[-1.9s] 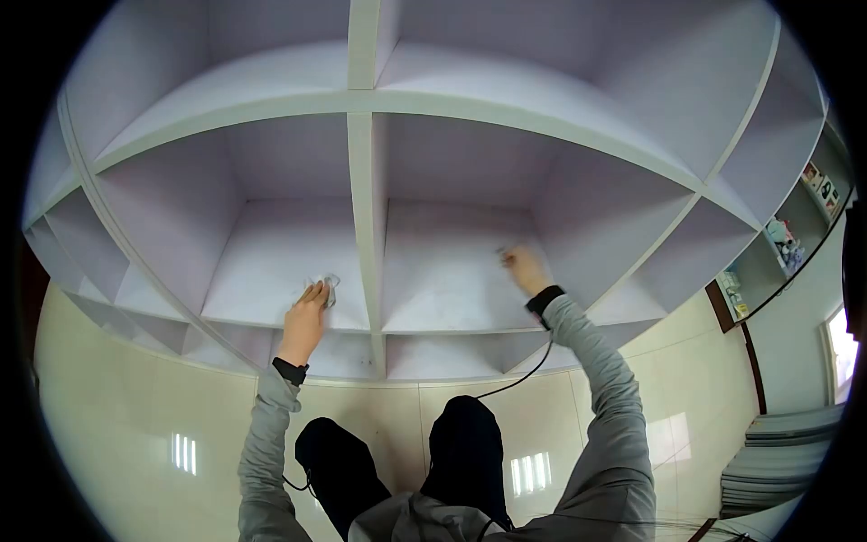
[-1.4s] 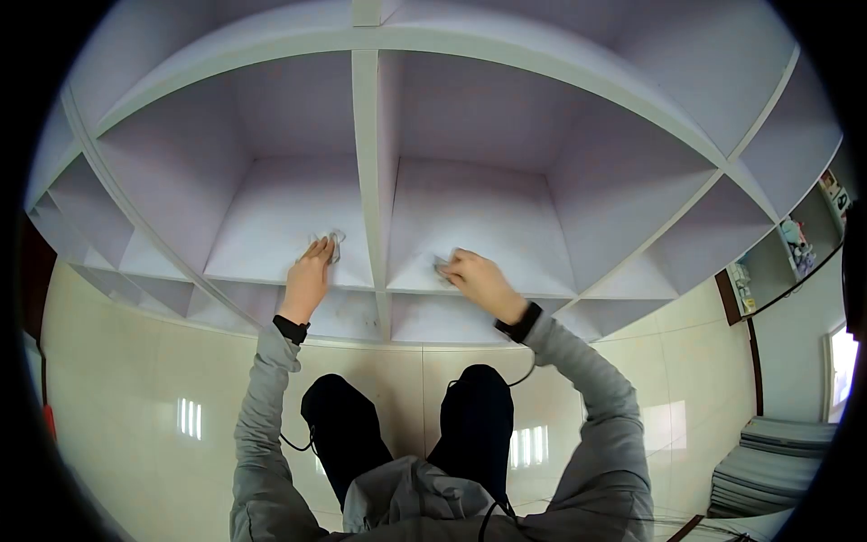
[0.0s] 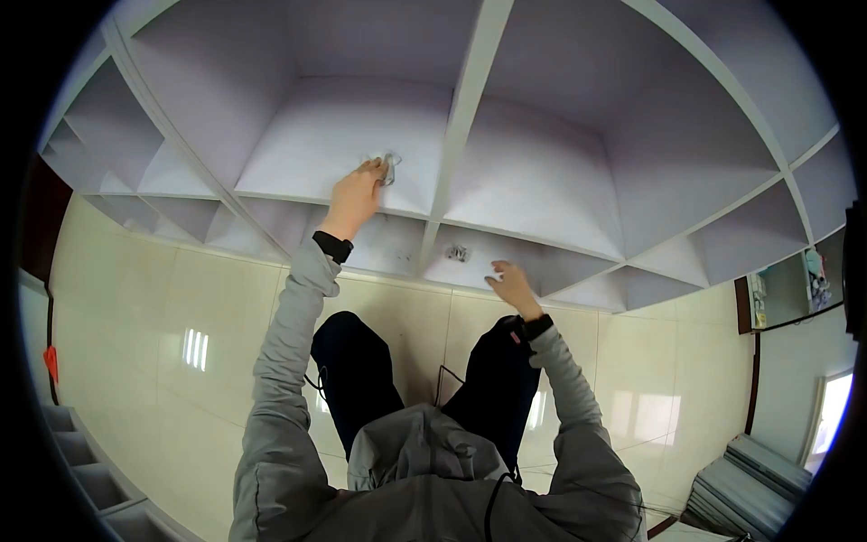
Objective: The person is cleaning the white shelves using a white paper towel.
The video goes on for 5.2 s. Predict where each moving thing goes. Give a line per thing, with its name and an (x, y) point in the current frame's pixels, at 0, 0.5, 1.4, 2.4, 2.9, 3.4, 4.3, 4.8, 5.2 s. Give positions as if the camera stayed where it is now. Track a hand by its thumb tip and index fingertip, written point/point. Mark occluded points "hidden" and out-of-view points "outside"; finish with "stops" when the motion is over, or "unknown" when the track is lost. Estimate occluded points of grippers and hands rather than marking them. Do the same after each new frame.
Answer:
white paper towel: (386, 168) (384, 196) (413, 227) (454, 275) (493, 265) (556, 209) (543, 204) (515, 185) (469, 185)
left hand: (375, 177)/(386, 160) (377, 212)/(394, 191) (393, 251)/(422, 231) (433, 273)/(447, 257) (459, 264)/(466, 245) (456, 170)/(439, 149) (458, 171)/(441, 158) (460, 172)/(446, 157) (463, 171)/(449, 156)
right hand: (483, 275)/(490, 259) (456, 278)/(451, 261) (512, 289)/(505, 277) (493, 278)/(481, 267) (515, 260)/(501, 249) (575, 202)/(577, 206) (549, 236)/(554, 226) (519, 213)/(521, 184) (459, 219)/(466, 192)

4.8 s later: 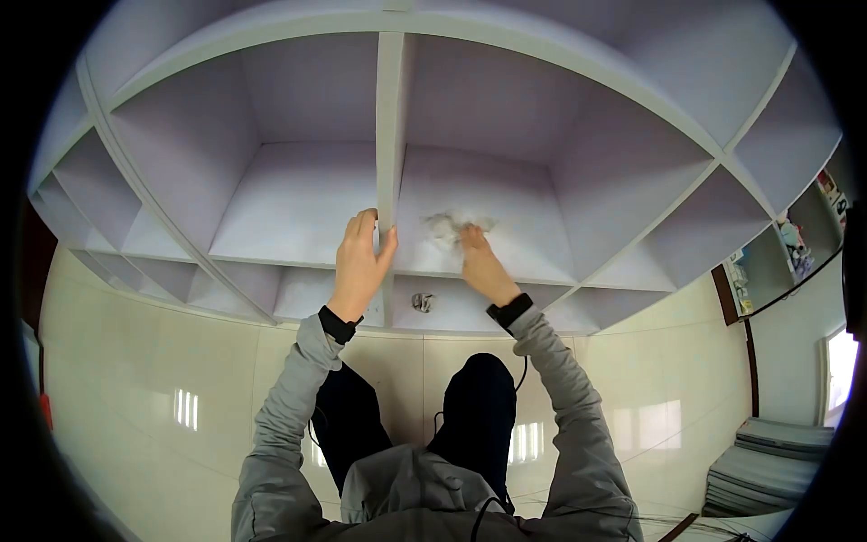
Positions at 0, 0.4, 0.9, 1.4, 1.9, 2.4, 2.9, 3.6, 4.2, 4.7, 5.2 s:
white paper towel: (458, 229) (412, 235) (531, 250) (411, 238) (405, 226) (485, 237) (556, 221) (537, 204) (525, 224) (428, 214) (417, 166)
right hand: (465, 255)/(463, 227) (406, 268)/(410, 243) (518, 270)/(526, 248) (404, 273)/(404, 248) (404, 250)/(402, 224) (477, 267)/(481, 241) (544, 236)/(556, 220) (511, 222)/(519, 211) (509, 246)/(516, 222) (417, 243)/(421, 215) (403, 185)/(408, 163)

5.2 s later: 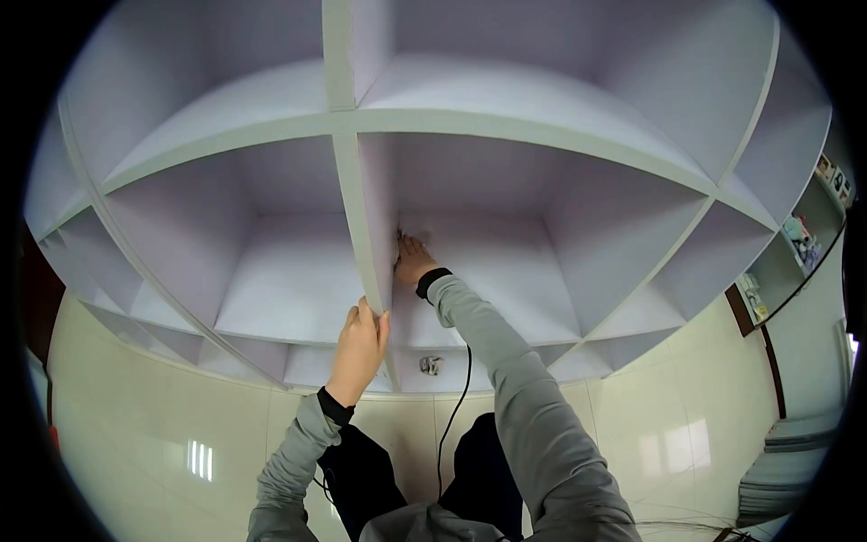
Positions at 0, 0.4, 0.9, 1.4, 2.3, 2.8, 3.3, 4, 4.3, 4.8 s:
white paper towel: (409, 236) (411, 215) (486, 218) (541, 234) (544, 239) (442, 289) (485, 280) (411, 289) (405, 233) (521, 221)
right hand: (397, 258)/(401, 234) (398, 230)/(402, 211) (480, 225)/(484, 212) (525, 244)/(536, 226) (529, 250)/(538, 235) (453, 284)/(445, 284) (486, 277)/(488, 265) (414, 311)/(401, 287) (399, 248)/(397, 235) (510, 231)/(513, 220)

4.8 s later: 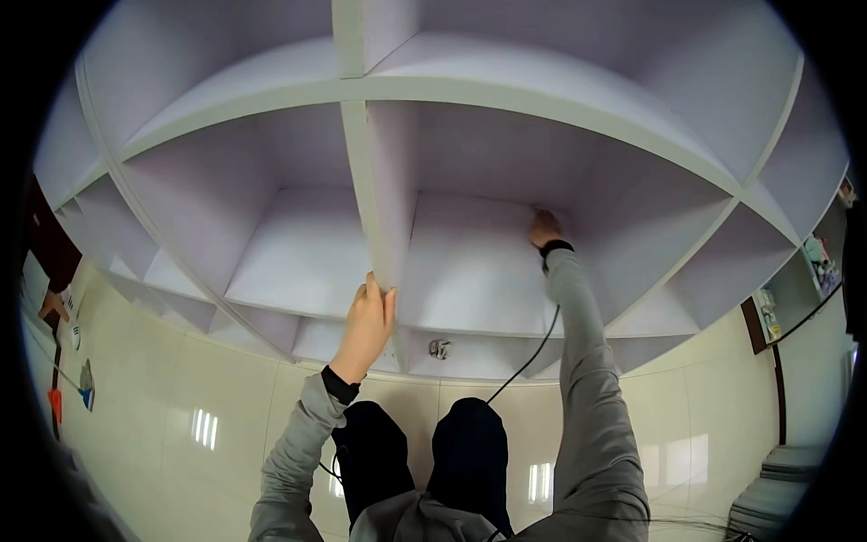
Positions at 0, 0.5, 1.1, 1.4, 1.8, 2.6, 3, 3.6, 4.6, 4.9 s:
white paper towel: (542, 210) (421, 218) (531, 246) (518, 273) (569, 257) (555, 211) (423, 199) (515, 202) (571, 265) (522, 247)
right hand: (530, 219)/(534, 208) (418, 237)/(423, 215) (522, 263)/(524, 241) (510, 298)/(517, 270) (555, 275)/(568, 257) (543, 214)/(547, 208) (429, 210)/(431, 199) (516, 213)/(510, 199) (561, 284)/(568, 265) (508, 261)/(510, 242)

